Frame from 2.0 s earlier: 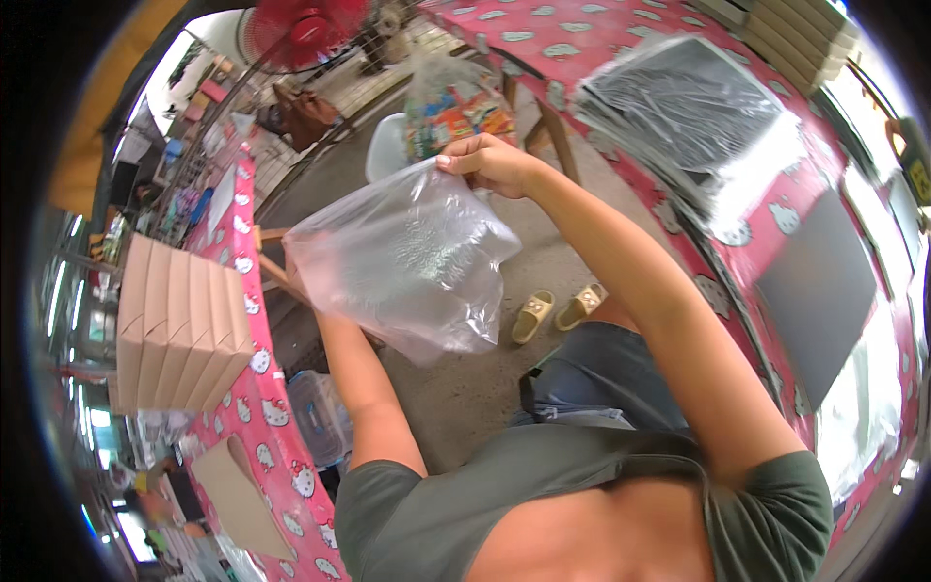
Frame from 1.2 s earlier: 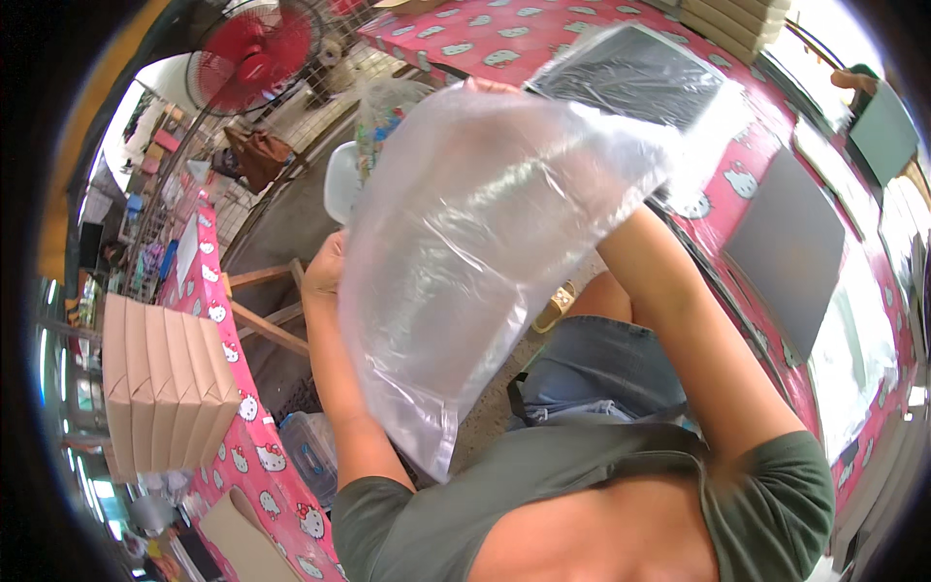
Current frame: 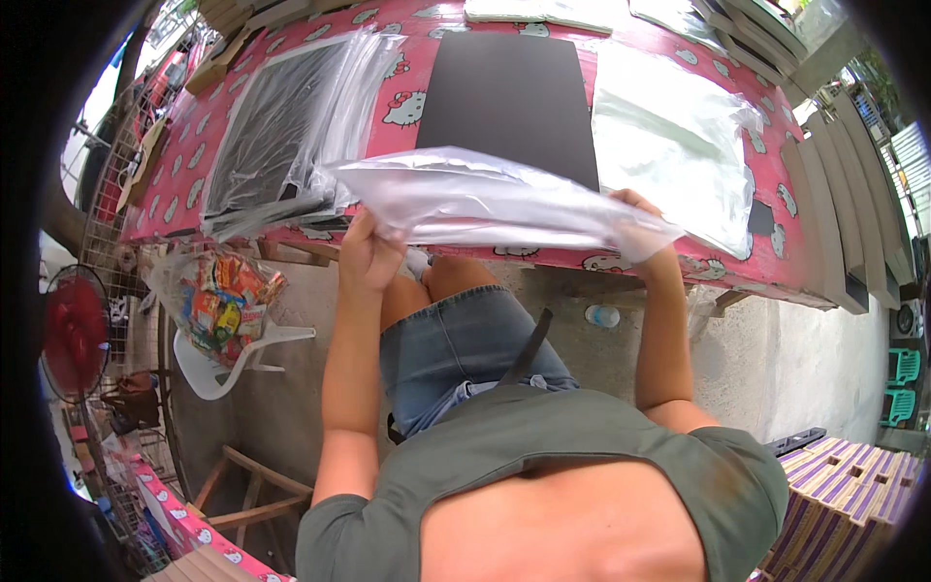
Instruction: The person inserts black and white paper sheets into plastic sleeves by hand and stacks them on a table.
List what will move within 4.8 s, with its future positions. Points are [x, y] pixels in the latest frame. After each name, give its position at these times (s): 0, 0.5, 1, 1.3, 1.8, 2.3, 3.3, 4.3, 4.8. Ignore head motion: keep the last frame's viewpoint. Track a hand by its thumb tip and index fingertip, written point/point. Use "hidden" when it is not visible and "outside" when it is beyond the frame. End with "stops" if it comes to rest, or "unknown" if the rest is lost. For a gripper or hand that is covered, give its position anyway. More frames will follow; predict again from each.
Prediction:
clear plastic sleeve: [502, 201] [516, 230] [509, 15] outside [494, 148] [511, 227] [317, 100] [294, 114] [294, 114]
black and white paper sheet: [509, 102] [506, 147] [509, 86] [502, 7] [496, 176] [513, 240] [309, 102] [284, 114] [284, 114]
clear plastic sleeve: hidden hidden hidden hidden hidden hidden hidden [536, 148] [566, 152]
left hand: [372, 204]/[387, 184] [409, 245]/[410, 246] [294, 75]/[307, 49] [386, 44]/[393, 46] [407, 173]/[388, 137] [392, 333]/[388, 295] [230, 189]/[223, 170] [492, 139]/[487, 132] [393, 92]/[407, 88]
right hand: [604, 215]/[601, 202] [613, 243]/[620, 237] [725, 11]/[696, 1] [608, 32]/[604, 37] [584, 145]/[598, 119] [632, 306]/[633, 264] [291, 184]/[306, 167] [554, 83]/[557, 75] [536, 82]/[531, 85]

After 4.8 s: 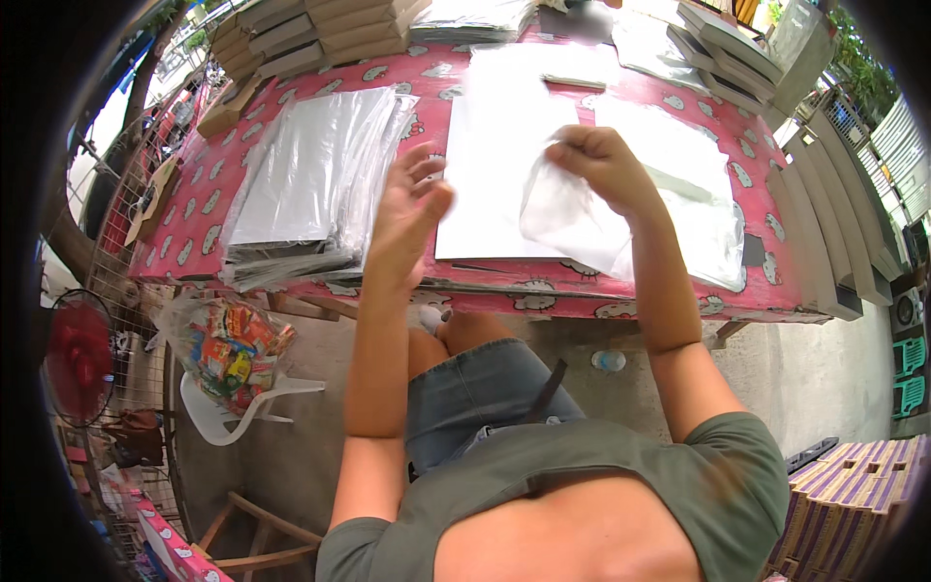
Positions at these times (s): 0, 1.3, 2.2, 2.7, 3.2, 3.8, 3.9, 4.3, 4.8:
clear plastic sleeve: [579, 215] [473, 282] [524, 335] [522, 328] [537, 337] [539, 282] [537, 267] [543, 370] [493, 50]
black and white paper sheet: [502, 175] [502, 175] [502, 175] [502, 175] [502, 175] [502, 175] [511, 183] [489, 274] [485, 58]
left hand: [430, 163]/[439, 158] [407, 247]/[420, 237] [410, 335]/[428, 332] [406, 358]/[426, 356] [415, 355]/[429, 349] [444, 259]/[441, 251] [446, 250]/[440, 241] [408, 356]/[404, 325] [394, 141]/[386, 140]
right hand: [551, 153]/[546, 154] [461, 234]/[460, 211] [587, 308]/[570, 314] [598, 288]/[577, 277] [585, 301]/[576, 300] [622, 261]/[621, 254] [620, 248]/[621, 242] [688, 311]/[682, 294] [581, 137]/[582, 135]

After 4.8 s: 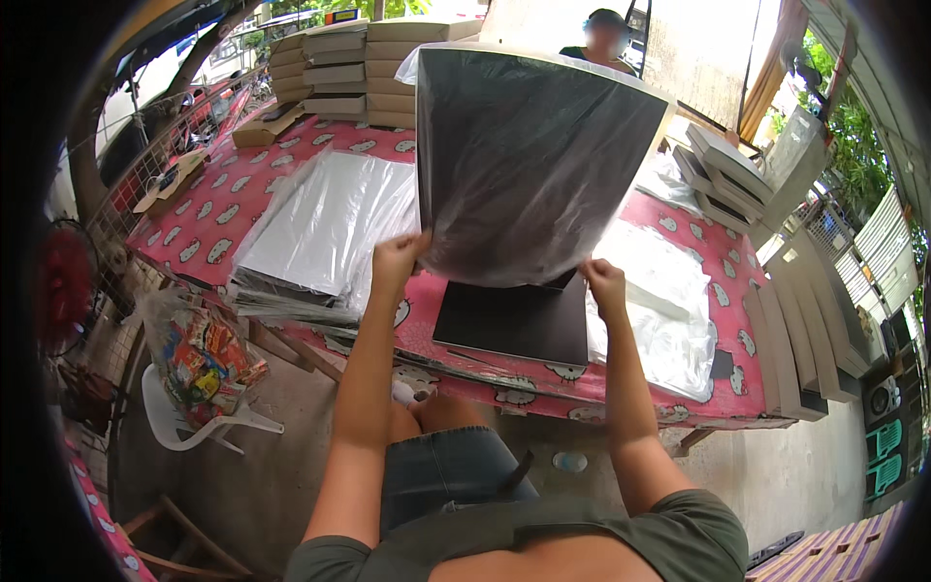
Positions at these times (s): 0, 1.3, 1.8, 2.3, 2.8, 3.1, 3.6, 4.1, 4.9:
clear plastic sleeve: [527, 163] [537, 188] [523, 285] [506, 387] [481, 380] [427, 267] [339, 234] [360, 241] [360, 241]
black and white paper sheet: [524, 175] [537, 195] [523, 334] [507, 385] [480, 381] [428, 267] [332, 228] [357, 238] [357, 238]
clear plastic sleeve: hidden hidden hidden hidden hidden hidden hidden [559, 337] [513, 344]
left hand: [424, 225]/[416, 222] [430, 271]/[423, 259] [441, 315]/[422, 297] [396, 494]/[389, 461] [429, 471]/[427, 467] [328, 329]/[307, 315] [320, 271]/[311, 258] [557, 383]/[558, 324] [467, 336]/[456, 328]
right hand: [583, 256]/[584, 254] [610, 291]/[643, 257] [591, 328]/[605, 302] [594, 510]/[589, 488] [558, 470]/[560, 452] [487, 368]/[489, 349] [505, 313]/[508, 296] [579, 374]/[576, 358] [570, 353]/[568, 346]

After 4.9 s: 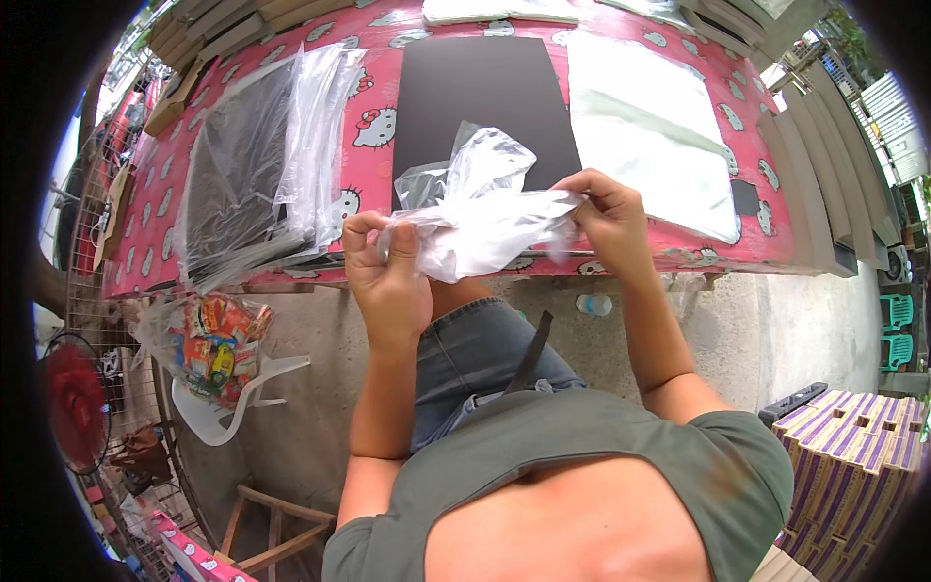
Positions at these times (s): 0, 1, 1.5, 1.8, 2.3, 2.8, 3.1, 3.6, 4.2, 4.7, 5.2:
clear plastic sleeve: [477, 211] [467, 229] [481, 229] [461, 258] [453, 315] [444, 321] [465, 315] [497, 244] [515, 355] outside [471, 117]
black and white paper sheet: [480, 109] [480, 109] [480, 109] [480, 109] [480, 109] [480, 109] [480, 109] [480, 109] [494, 222] [493, 5] [474, 148]
left hand: [411, 221]/[395, 216] [342, 215]/[358, 209] [383, 235]/[396, 237] [346, 255]/[368, 278] [343, 329]/[373, 318] [395, 319]/[404, 299] [323, 297]/[354, 269] [371, 232]/[384, 231] [393, 345]/[393, 348] [359, 79]/[369, 96] [380, 156]/[357, 126]
right hand: [559, 203]/[554, 196] [552, 203]/[555, 196] [583, 185]/[573, 172] [596, 296]/[579, 286] [565, 293]/[561, 299] [575, 298]/[563, 297] [600, 289]/[588, 286] [591, 224]/[589, 213] [625, 312]/[629, 279] [618, 54]/[617, 60] [577, 144]/[585, 112]

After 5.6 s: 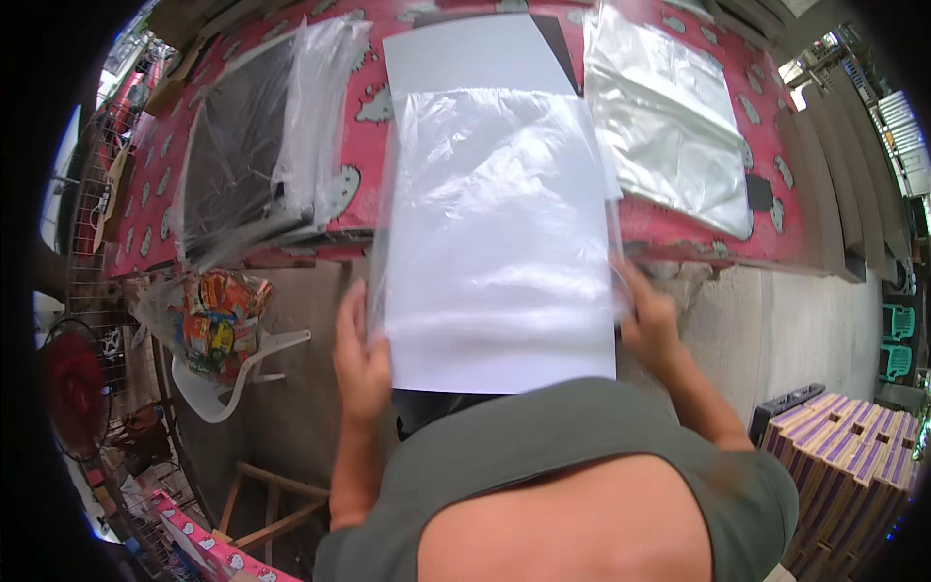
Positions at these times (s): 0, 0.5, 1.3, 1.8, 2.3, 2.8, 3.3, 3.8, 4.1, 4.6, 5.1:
clear plastic sleeve: [498, 221] [419, 139] [264, 126] [256, 131] stops
black and white paper sheet: [500, 240] [413, 143] [252, 128] [245, 132] stops
clear plastic sleeve: hidden hidden [673, 144] [672, 139] [551, 212] [497, 199] [473, 247] [466, 253] [473, 267] [511, 273] [448, 340]
black and white paper sheet: [473, 55] [473, 55] [473, 55] [493, 100] [473, 101] stops
left hand: [378, 332]/[361, 285] [284, 267]/[293, 263] [270, 191]/[246, 172] [499, 210]/[493, 155] [465, 193]/[466, 186] [334, 170]/[362, 166] [356, 222]/[389, 186] [405, 220]/[402, 185] [414, 209]/[427, 212] [473, 276]/[485, 279] [280, 292]/[300, 282]
right hand: [627, 302]/[617, 256] [511, 310]/[512, 237] [553, 127]/[557, 113] [729, 132]/[720, 122] [586, 187]/[595, 185] [677, 136]/[703, 113] [626, 160]/[655, 88] [524, 180]/[524, 176] [541, 196]/[543, 197] [579, 176]/[571, 168] [569, 314]/[549, 297]

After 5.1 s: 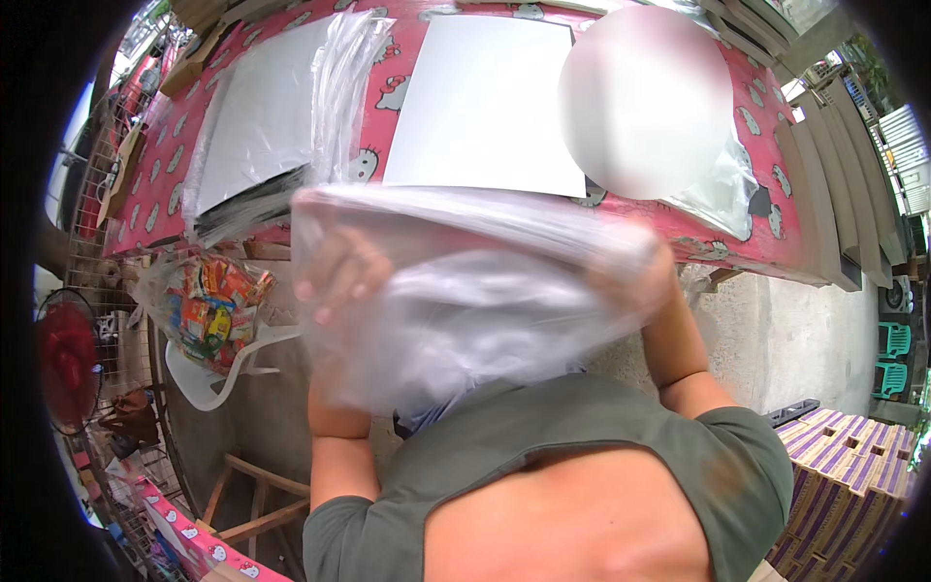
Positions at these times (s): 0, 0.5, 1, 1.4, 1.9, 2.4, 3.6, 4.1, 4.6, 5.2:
clear plastic sleeve: [473, 291] [470, 280] [494, 228] [500, 286] outside outside [497, 65] [498, 174] [483, 217] [495, 233]
black and white paper sheet: [487, 105] [487, 105] [484, 106] [491, 171] [498, 11] outside [504, 111] [502, 232] [480, 232] [496, 236]
left hand: [303, 244]/[328, 230] [280, 235]/[335, 223] [392, 175]/[391, 178] [388, 255]/[382, 256] [233, 45]/[247, 20] unknown
right hand: [578, 295]/[559, 280] [575, 284]/[562, 280] [593, 202]/[599, 189] [614, 257]/[616, 223] [723, 2]/outside outside [601, 75]/[621, 52] [615, 248]/[616, 210] [605, 336]/[622, 291] [617, 389]/[609, 361]

